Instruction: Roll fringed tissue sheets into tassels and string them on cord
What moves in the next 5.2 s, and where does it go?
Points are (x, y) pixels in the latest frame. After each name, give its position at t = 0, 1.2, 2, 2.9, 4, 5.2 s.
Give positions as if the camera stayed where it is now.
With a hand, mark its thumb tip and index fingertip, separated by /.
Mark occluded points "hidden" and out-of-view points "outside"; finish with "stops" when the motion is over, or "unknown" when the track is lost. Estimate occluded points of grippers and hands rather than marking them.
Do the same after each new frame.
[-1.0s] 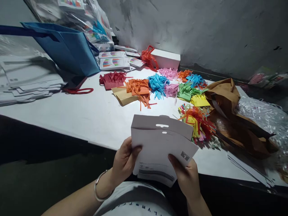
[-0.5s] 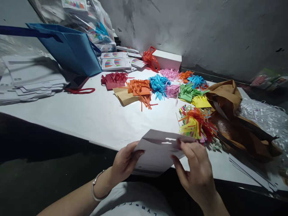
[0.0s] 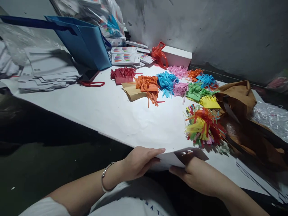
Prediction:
white printed packaging box: (173, 160) (190, 148) (167, 160) (170, 157) (174, 164) (173, 163)
left hand: (157, 161)/(166, 149) (159, 157)/(160, 146) (152, 145)/(156, 141) (154, 143)/(156, 136) (156, 148)/(157, 147) (169, 128)/(163, 136)
right hand: (173, 172)/(162, 159) (174, 162)/(176, 154) (181, 157)/(182, 154) (193, 161)/(196, 168) (198, 163)/(204, 167) (207, 147)/(211, 155)

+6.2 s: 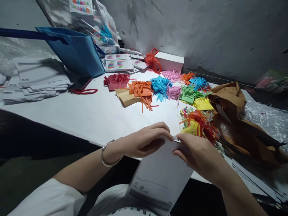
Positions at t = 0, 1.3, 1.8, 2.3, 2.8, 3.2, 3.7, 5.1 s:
white printed packaging box: (161, 175) (160, 169) (161, 166) (158, 166) (126, 164) (48, 159) (71, 152) (73, 153)
tan sticker backing sheet: (126, 97) (126, 97) (126, 97) (126, 97) (126, 97) (126, 97) (125, 103) (122, 107)
left hand: (163, 142)/(175, 144) (167, 146)/(172, 139) (162, 138)/(165, 140) (155, 137)/(159, 137) (117, 131)/(125, 137) (81, 103)/(84, 116) (117, 111)/(118, 115) (115, 116)/(115, 122)
right hand: (177, 152)/(177, 143) (176, 152)/(172, 149) (173, 154)/(185, 161) (180, 152)/(193, 164) unknown

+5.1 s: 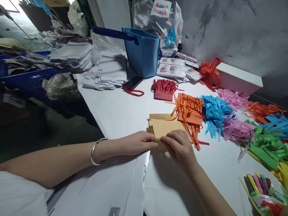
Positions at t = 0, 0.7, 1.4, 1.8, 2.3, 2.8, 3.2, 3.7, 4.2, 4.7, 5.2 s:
white printed packaging box: (104, 189) (105, 190) (104, 189) (105, 187) (105, 187) (104, 190) (105, 191) (106, 190) (109, 187) stops
left hand: (158, 146)/(155, 151) (156, 149)/(153, 156) (155, 150)/(154, 157) (155, 150)/(154, 157) (156, 152)/(154, 157) (161, 146)/(155, 155) (161, 148)/(163, 154) (161, 147)/(160, 154) (161, 148)/(151, 155) stops
right hand: (166, 140)/(162, 140) (166, 143)/(163, 148) (165, 144)/(162, 148) (166, 143)/(165, 148) (165, 146)/(163, 150) (170, 144)/(167, 145) (167, 145)/(164, 145) (166, 144)/(163, 144) (165, 145)/(163, 146) stops

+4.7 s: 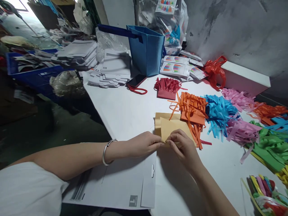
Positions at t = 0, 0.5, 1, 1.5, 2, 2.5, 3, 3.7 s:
white printed packaging box: (113, 180) (113, 180) (113, 179) (106, 195) outside outside outside outside
left hand: (164, 145)/(156, 152) (163, 146)/(155, 152) (163, 145)/(158, 151) (148, 144)/(141, 148) (199, 167)/(198, 167) (214, 180)/(211, 182) (215, 182)/(213, 184) (222, 189)/(218, 192)
right hand: (169, 141)/(168, 143) (168, 141)/(167, 144) (178, 131)/(179, 136) (187, 132)/(186, 135) outside outside outside outside

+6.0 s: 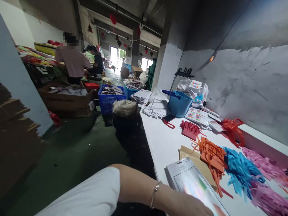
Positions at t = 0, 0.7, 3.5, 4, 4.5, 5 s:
white printed packaging box: (196, 186) (203, 201) outside outside outside outside

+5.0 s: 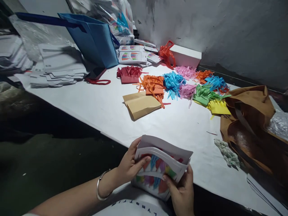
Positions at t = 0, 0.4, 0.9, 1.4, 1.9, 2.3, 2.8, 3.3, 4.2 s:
white printed packaging box: (160, 168) (164, 166) (170, 165) (171, 167) (170, 169) (168, 168) (172, 170) (173, 169) (169, 164)
multicolored fringed tissue bundle: (173, 157) (166, 150) (175, 154) hidden hidden hidden hidden hidden hidden
left hand: (146, 160)/(144, 139) (140, 153)/(141, 142) (154, 147)/(160, 142) (168, 151)/(173, 152) (167, 155)/(178, 147) (167, 150)/(175, 149) (174, 161)/(179, 137) (177, 160)/(176, 134) (170, 148)/(172, 133)
right hand: (167, 174)/(180, 160) (177, 173)/(188, 160) (189, 179)/(194, 167) (186, 163)/(186, 157) (192, 167)/(185, 157) (187, 165)/(184, 151) (184, 159)/(172, 149) (186, 159)/(175, 149) (196, 164)/(183, 154)

